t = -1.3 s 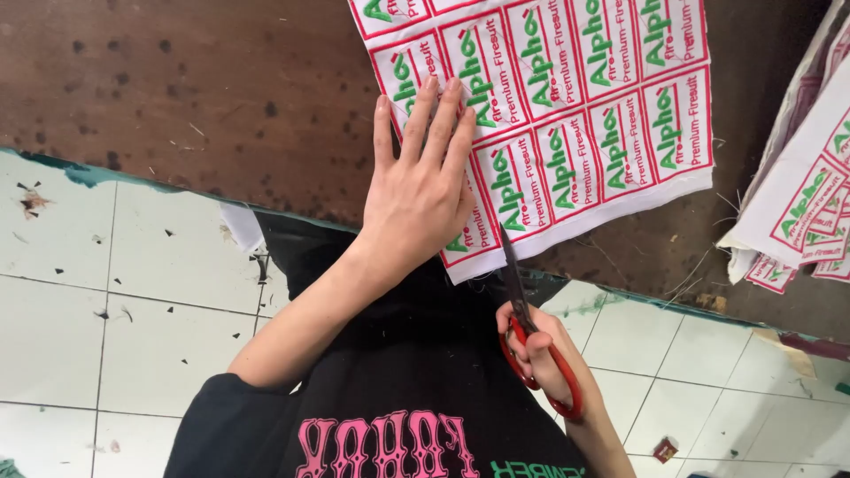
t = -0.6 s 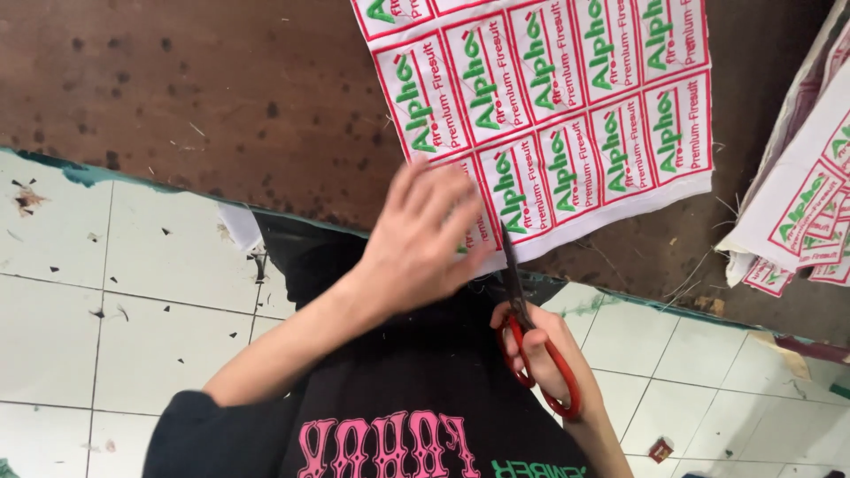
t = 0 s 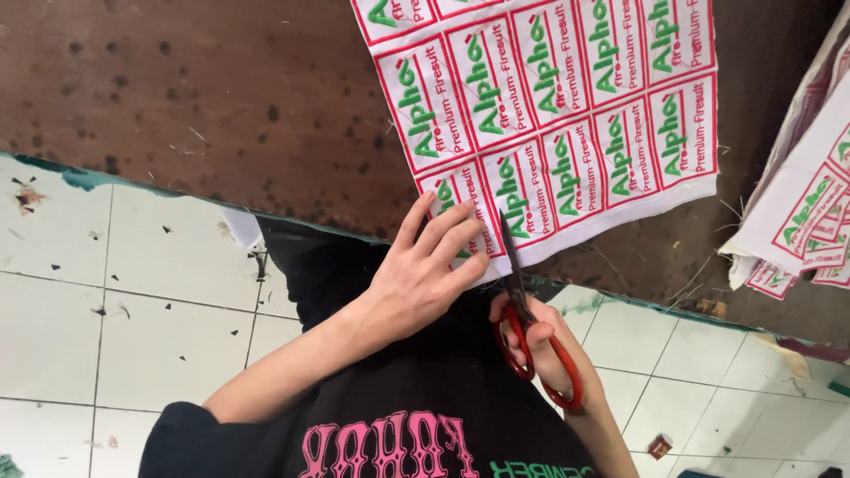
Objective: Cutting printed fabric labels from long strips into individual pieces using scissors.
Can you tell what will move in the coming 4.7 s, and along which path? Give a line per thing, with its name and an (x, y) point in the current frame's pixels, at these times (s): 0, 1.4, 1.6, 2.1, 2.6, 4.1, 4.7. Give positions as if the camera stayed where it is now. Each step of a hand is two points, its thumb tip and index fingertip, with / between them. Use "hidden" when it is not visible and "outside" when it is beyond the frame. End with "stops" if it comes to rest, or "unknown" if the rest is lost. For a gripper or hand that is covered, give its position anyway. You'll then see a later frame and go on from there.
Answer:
red-handled scissors: (521, 311) (515, 302) (512, 294) (513, 287) (515, 289) (512, 275) (512, 260)
left hand: (478, 255)/(472, 263) (479, 235)/(484, 239) (482, 241)/(488, 241) (483, 243)/(489, 246) (468, 203)/(478, 192) (464, 194)/(475, 177) (471, 192)/(480, 179)
right hand: (549, 329)/(489, 324) (541, 327)/(481, 323) (533, 312)/(486, 316) (535, 303)/(509, 325) (540, 313)/(501, 325) (526, 294)/(457, 271) (526, 280)/(467, 228)

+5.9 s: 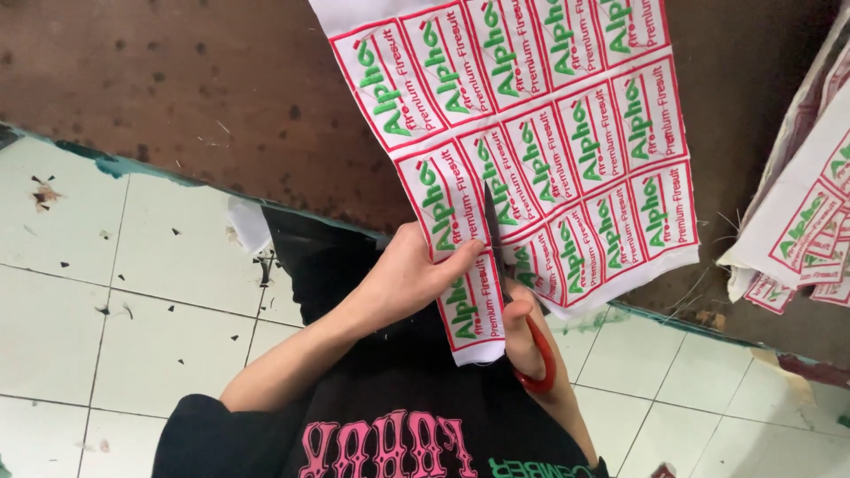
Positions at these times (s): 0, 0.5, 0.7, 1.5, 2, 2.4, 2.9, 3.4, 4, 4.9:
red-handled scissors: (506, 292) (513, 290) (502, 292) (497, 279) (492, 279) (493, 272) (495, 273) (484, 275) (482, 281) (479, 273)
left hand: (481, 240)/(483, 237) (484, 222)/(489, 219) (475, 227)/(478, 224) (452, 203)/(452, 187) (450, 202)/(453, 184) (449, 178)/(461, 171) (454, 187)/(467, 178) (449, 206)/(461, 190) (444, 196)/(456, 179) (441, 206)/(451, 183)
right hand: (530, 297)/(446, 288) (532, 307)/(443, 284) (510, 306)/(442, 286) (517, 301)/(448, 271) (499, 284)/(437, 269) (466, 285)/(425, 265) (536, 286)/(435, 239) (467, 285)/(428, 249) (505, 308)/(421, 256) (482, 285)/(421, 256)

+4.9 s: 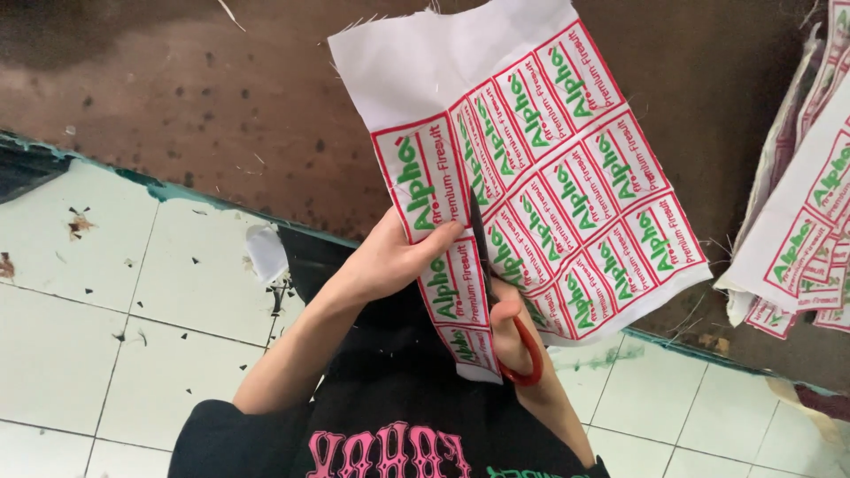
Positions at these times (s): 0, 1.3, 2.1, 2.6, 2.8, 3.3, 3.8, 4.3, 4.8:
red-handled scissors: (490, 289) (483, 290) (480, 289) (483, 301) (500, 303) (490, 277) (487, 271) (485, 263) (482, 262)
white fabric sheet of Alpha labels: (542, 190) (539, 192) (541, 190) (544, 187) (544, 187) (540, 180) stops
left hand: (459, 223)/(469, 203) (441, 196)/(459, 199) (444, 212)/(461, 205) (434, 197)/(451, 191) (439, 201)/(454, 194) (445, 207)/(454, 197) (448, 198)/(457, 193) (447, 199)/(456, 196) (449, 205)/(456, 206)
right hand: (492, 299)/(436, 271) (441, 308)/(437, 252) (461, 320)/(439, 257) (519, 320)/(448, 321) (540, 332)/(469, 300) (515, 320)/(476, 314) (510, 313)/(475, 308) (502, 308)/(480, 301) (461, 277)/(465, 296)

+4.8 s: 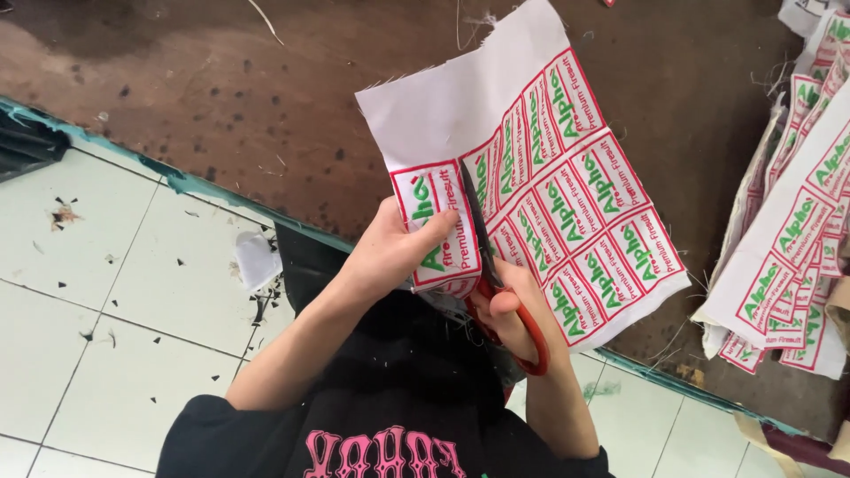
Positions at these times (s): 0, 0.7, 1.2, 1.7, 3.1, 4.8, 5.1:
red-handled scissors: (489, 268) (485, 253) (477, 235) (475, 218) (456, 167) (832, 435) (617, 392)
white fabric sheet of Alpha labels: (545, 193) (547, 196) (543, 189) (547, 190) (554, 187) (532, 162) (534, 158)
narrow strip of Alpha labels: hidden hidden hidden hidden (411, 217) (810, 280) (810, 280)
left hand: (462, 213)/(467, 216) (463, 220)/(468, 224) (457, 216)/(465, 217) (452, 216)/(463, 213) (437, 228)/(443, 221) (505, 244)/(492, 170) (496, 220)/(484, 159)
right hand: (472, 277)/(467, 302) (503, 267)/(469, 288) (497, 259)/(459, 268) (504, 234)/(460, 259) (491, 150)/(437, 211) outside/(844, 398) (634, 407)/(577, 382)

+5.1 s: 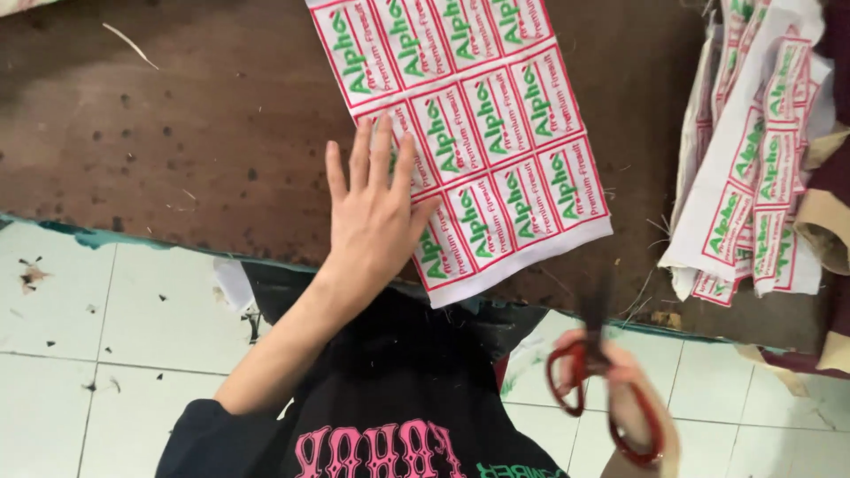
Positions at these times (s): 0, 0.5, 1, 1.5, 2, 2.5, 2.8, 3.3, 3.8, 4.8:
red-handled scissors: (595, 356) (525, 349) (514, 341) (513, 343) (509, 340) (506, 330) (507, 337) (504, 330) (499, 335) (497, 339)
white fabric sheet of Alpha labels: (465, 122) (481, 137) (486, 139) (485, 138) (485, 138) (485, 138) (478, 136) (475, 116) (477, 129) (476, 139)
left hand: (439, 197)/(410, 133) (462, 270)/(454, 219) (470, 273)/(458, 219) (471, 271)/(460, 219) (472, 272)/(460, 218) (480, 280)/(459, 219) (438, 260)/(411, 220) (448, 258)/(452, 251) (465, 264)/(463, 241) (462, 272)/(460, 249)
right hand: (611, 369)/(556, 351) (550, 360)/(495, 357) (536, 357)/(488, 357) (533, 358)/(490, 364) (530, 357)/(486, 362) (521, 344)/(485, 356) (540, 355)/(473, 349) (541, 348)/(469, 343) (542, 354)/(458, 340) (534, 352)/(462, 350)

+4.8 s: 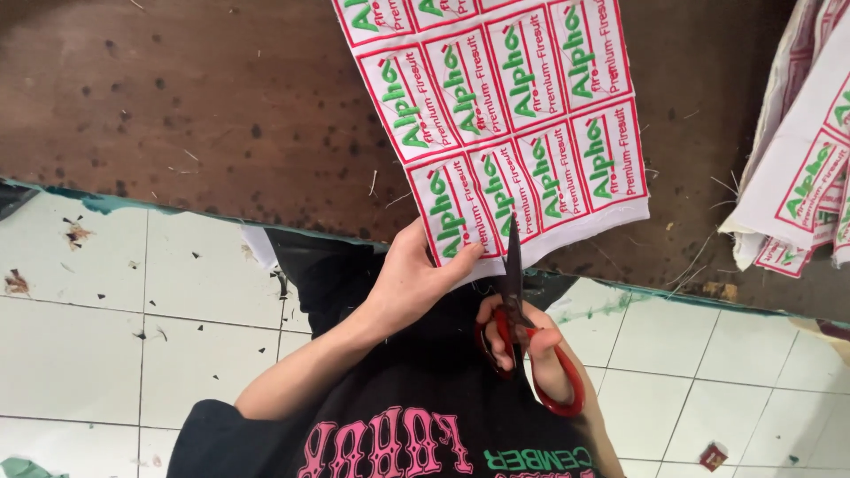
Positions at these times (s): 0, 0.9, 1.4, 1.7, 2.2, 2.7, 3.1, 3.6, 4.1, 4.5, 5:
red-handled scissors: (515, 316) (511, 310) (507, 303) (509, 307) (510, 301) (505, 297) (505, 302) (508, 308) (505, 298) (506, 300) (501, 294)
white fabric sheet of Alpha labels: (498, 96) (495, 98) (494, 97) (488, 98) (489, 98) (487, 96) (480, 93) (473, 90) (479, 98) stops
left hand: (479, 245)/(478, 220) (478, 247)/(479, 220) (478, 248)/(482, 230) (473, 232)/(469, 202) (471, 233)/(474, 214) (472, 238)/(477, 224) (465, 224)/(467, 202) (456, 221)/(463, 203) (462, 226)/(468, 208) (463, 226)/(465, 204) (461, 232)/(467, 210)
right hand: (553, 334)/(479, 323) (553, 332)/(473, 320) (538, 326)/(470, 318) (541, 332)/(473, 322) (544, 322)/(469, 316) (539, 316)/(468, 317) (530, 314)/(470, 316) (542, 324)/(470, 322) (523, 307)/(493, 327) (530, 319)/(490, 325) (517, 305)/(487, 323)

